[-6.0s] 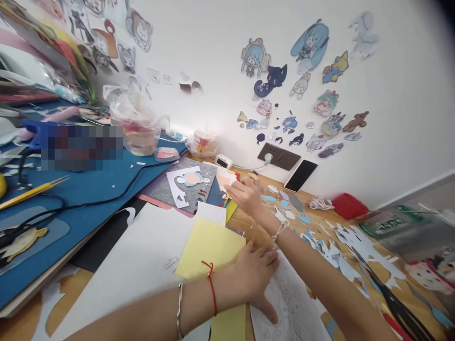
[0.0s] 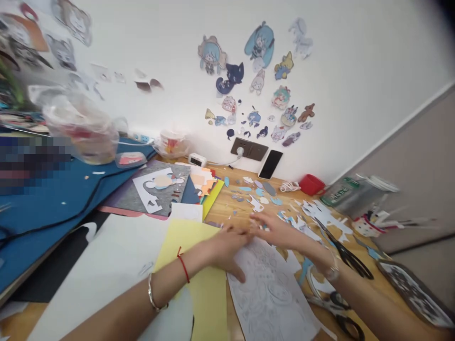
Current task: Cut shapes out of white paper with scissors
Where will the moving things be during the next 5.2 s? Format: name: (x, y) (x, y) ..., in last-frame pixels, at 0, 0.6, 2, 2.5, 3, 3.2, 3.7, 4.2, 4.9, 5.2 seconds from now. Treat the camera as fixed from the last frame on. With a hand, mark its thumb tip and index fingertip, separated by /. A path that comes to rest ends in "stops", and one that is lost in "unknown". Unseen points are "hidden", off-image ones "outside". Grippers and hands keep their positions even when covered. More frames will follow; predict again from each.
white sheet with line drawings: (267, 289) (266, 305) (372, 281) (348, 242) (314, 231) stops
left hand: (249, 285)/(258, 237) (249, 288)/(257, 237) (249, 237)/(248, 236) (260, 263)/(264, 271) (270, 284)/(272, 279) (268, 283)/(272, 278) (266, 276)/(271, 277) (263, 270)/(264, 276) (259, 265)/(263, 272) (259, 265)/(262, 272)
right hand: (253, 230)/(247, 219) (287, 268)/(283, 250) (392, 263)/(393, 257) (368, 253)/(367, 243) (319, 261)/(314, 251) (283, 293)/(276, 283) (268, 286)/(267, 282) (268, 277)/(266, 284) (267, 283)/(264, 276) (267, 281)/(265, 287)

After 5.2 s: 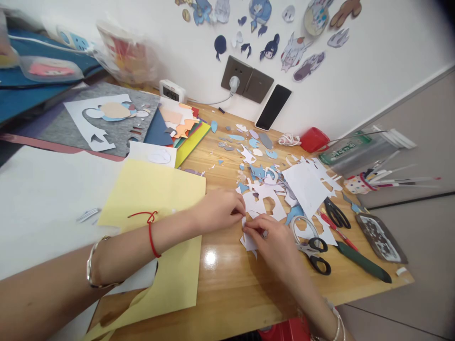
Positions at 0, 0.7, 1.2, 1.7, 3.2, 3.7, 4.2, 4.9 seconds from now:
small white paper cutout: hidden (248, 241) (265, 282) (263, 279) (155, 100) (139, 105) hidden hidden
left hand: (241, 214)/(245, 220) (248, 226)/(240, 226) (245, 221)/(240, 225) (256, 285)/(258, 286) unknown
right hand: (248, 228)/(245, 233) (266, 257)/(251, 250) (280, 300)/(272, 293) (277, 299)/(269, 291) (156, 104)/(156, 108) (140, 101)/(140, 106) (188, 102)/(179, 99) (279, 269)/(270, 256)

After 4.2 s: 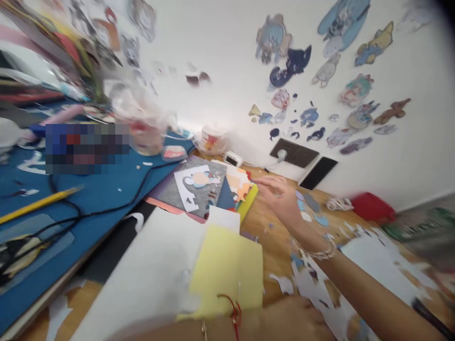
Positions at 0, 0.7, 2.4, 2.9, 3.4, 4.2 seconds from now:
right hand: (259, 185)/(252, 182) outside (220, 161)/(220, 164) (221, 160)/(221, 165) (310, 254)/(309, 257) (317, 271)/(316, 278)

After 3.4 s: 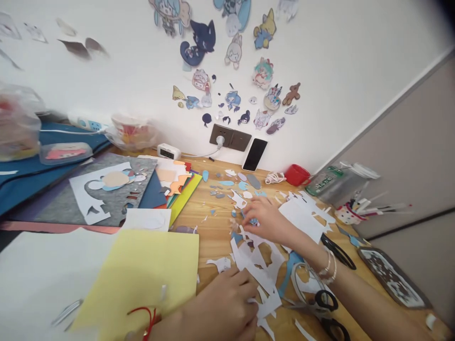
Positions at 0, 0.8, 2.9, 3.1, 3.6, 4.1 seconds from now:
yellow paper sheet: (142, 284) (142, 284) (142, 284) (141, 337) (206, 323) (244, 252)
large white paper sheet: (46, 284) (46, 284) (46, 284) (46, 284) outside (47, 332)
left hand: (257, 317)/(247, 319) (258, 316)/(250, 315) outside outside/(125, 321) outside/(97, 325) (125, 273)/(116, 229)
right hand: (245, 226)/(244, 229) (253, 239)/(253, 245) outside outside/(205, 316) outside/(263, 286) (294, 315)/(277, 292)

